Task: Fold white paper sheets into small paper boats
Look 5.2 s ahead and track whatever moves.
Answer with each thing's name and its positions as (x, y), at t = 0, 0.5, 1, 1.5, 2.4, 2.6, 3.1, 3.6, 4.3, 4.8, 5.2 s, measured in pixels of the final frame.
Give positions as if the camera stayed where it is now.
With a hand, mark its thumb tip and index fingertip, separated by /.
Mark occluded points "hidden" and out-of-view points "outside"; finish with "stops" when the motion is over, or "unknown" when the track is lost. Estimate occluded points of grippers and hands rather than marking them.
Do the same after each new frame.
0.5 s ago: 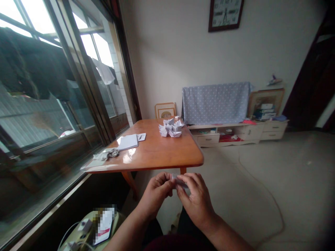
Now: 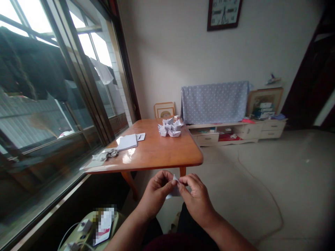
folded white paper sheet: (174, 188) (173, 193) (168, 203) (155, 198) (159, 187) (160, 185) (159, 187) (163, 190) (163, 188) (167, 185) (169, 182)
left hand: (176, 181)/(173, 182) (176, 182)/(173, 186) (171, 182)/(169, 187) (153, 175)/(152, 179) (148, 175)/(154, 174) (153, 183)/(159, 182) (162, 190)/(163, 189) (157, 194)/(164, 180) (158, 192)/(164, 190) (158, 179)/(164, 191) (168, 186)/(169, 183)
right hand: (180, 184)/(178, 185) (178, 185)/(178, 191) (172, 186)/(172, 192) (167, 191)/(166, 195) (171, 182)/(172, 189) (173, 180)/(172, 187) (171, 181)/(173, 176) (173, 186)/(171, 178) (175, 198)/(165, 192) (174, 192)/(173, 193) (175, 188)/(176, 187)

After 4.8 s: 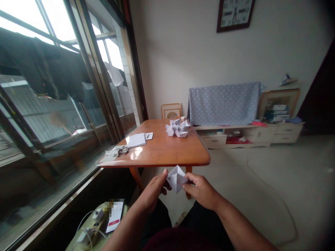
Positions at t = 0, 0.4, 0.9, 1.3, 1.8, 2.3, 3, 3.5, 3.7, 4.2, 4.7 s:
folded white paper sheet: (176, 179) (178, 176) (181, 180) (183, 182) (185, 178) (188, 173) (187, 171) (185, 173) (184, 174) (183, 173) (184, 182)
left hand: (168, 173)/(174, 184) (178, 180)/(179, 178) (182, 184)/(180, 183) (183, 185)/(181, 184) (186, 190)/(186, 197) (181, 183)/(186, 194) (184, 179)/(182, 179) (183, 179)/(183, 177) (182, 179)/(183, 177) (182, 179)/(181, 175) (178, 183)/(180, 179)
right hand: (183, 186)/(182, 187) (185, 182)/(185, 182) (187, 176)/(184, 175) (188, 173)/(185, 176) (191, 168)/(189, 173) (195, 165)/(195, 170) (195, 168)/(193, 169) (192, 172)/(190, 174) (190, 172)/(189, 174) (189, 172)/(188, 174) (187, 179)/(185, 175)

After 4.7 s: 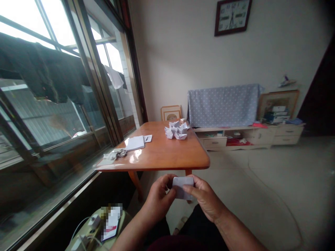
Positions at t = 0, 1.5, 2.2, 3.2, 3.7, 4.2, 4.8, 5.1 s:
folded white paper sheet: (182, 188) (183, 185) (183, 183) (189, 180) (189, 195) (185, 202) (186, 203) (187, 206)
left hand: (176, 189)/(177, 184) (179, 188)/(174, 186) (181, 196)/(181, 193) (180, 188)/(178, 187) (177, 188)/(178, 183) (176, 187)/(178, 185) stops
right hand: (185, 185)/(183, 180) (185, 190)/(187, 171) (193, 184)/(192, 171) (194, 185)/(196, 172) (183, 209)/(180, 199) (188, 215)/(179, 203) (183, 235)/(175, 205) (197, 249)/(174, 209)

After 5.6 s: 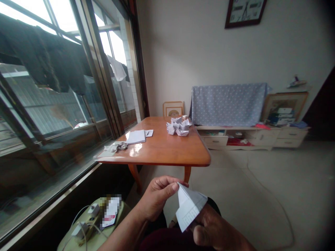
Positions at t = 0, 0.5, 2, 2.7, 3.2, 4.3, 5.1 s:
folded white paper sheet: (189, 206) (191, 204) (182, 186) (176, 180) (177, 181) (176, 194) (174, 184)
left hand: (178, 186)/(182, 186) (179, 188)/(183, 187) (174, 175)/(173, 180) (173, 177)/(172, 179) (175, 183)/(172, 183) (174, 181)/(171, 185) (167, 174)/(163, 177)
right hand: (196, 239)/(176, 205) (195, 239)/(177, 191) (193, 188)/(193, 171) (195, 177)/(187, 176) (183, 179)/(182, 182) (182, 188)/(180, 189) (177, 194)/(175, 205)

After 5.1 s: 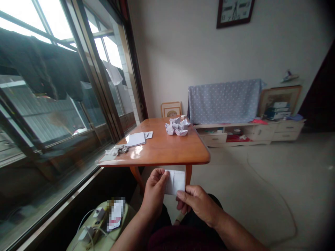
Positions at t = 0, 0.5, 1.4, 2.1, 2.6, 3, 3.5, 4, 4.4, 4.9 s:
folded white paper sheet: (175, 182) (172, 180) (174, 184) (180, 182) (181, 183) (180, 184) (183, 188) (181, 185) (183, 181) (185, 174)
left hand: (168, 172)/(165, 176) (165, 171)/(162, 174) (169, 173)/(166, 178) (176, 182)/(177, 183) (171, 178)/(175, 186) (174, 181)/(177, 184) (175, 181)/(178, 191) (170, 176)/(175, 186) (183, 184)/(187, 190) (182, 181)/(183, 189)
right hand: (179, 191)/(178, 201) (181, 189)/(180, 199) (184, 182)/(182, 174) (184, 174)/(183, 180) (186, 173)/(185, 180) (185, 174)/(185, 182) (184, 172)/(183, 180) (185, 171)/(184, 177) (188, 169)/(187, 175) (190, 165)/(190, 170)

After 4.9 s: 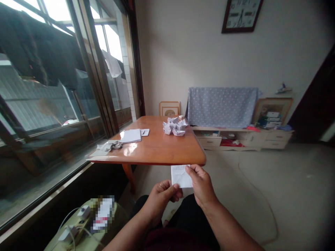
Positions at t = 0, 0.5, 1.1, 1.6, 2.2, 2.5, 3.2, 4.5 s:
folded white paper sheet: (181, 176) (169, 175) (177, 153) (177, 152) (174, 151) (175, 151) (176, 152) (177, 153)
left hand: (178, 183)/(179, 192) (163, 167)/(165, 172) (171, 162)/(174, 157) (177, 162)/(180, 157) (178, 161)/(180, 159) (178, 161)/(180, 159) (178, 162)/(180, 158) (173, 154)/(175, 154)
right hand: (187, 167)/(187, 172) (177, 176)/(177, 181) (180, 158)/(181, 160) (179, 156)/(179, 159) (182, 145)/(180, 147) (174, 147)/(173, 148) (181, 141)/(180, 142) (183, 156)/(179, 151)

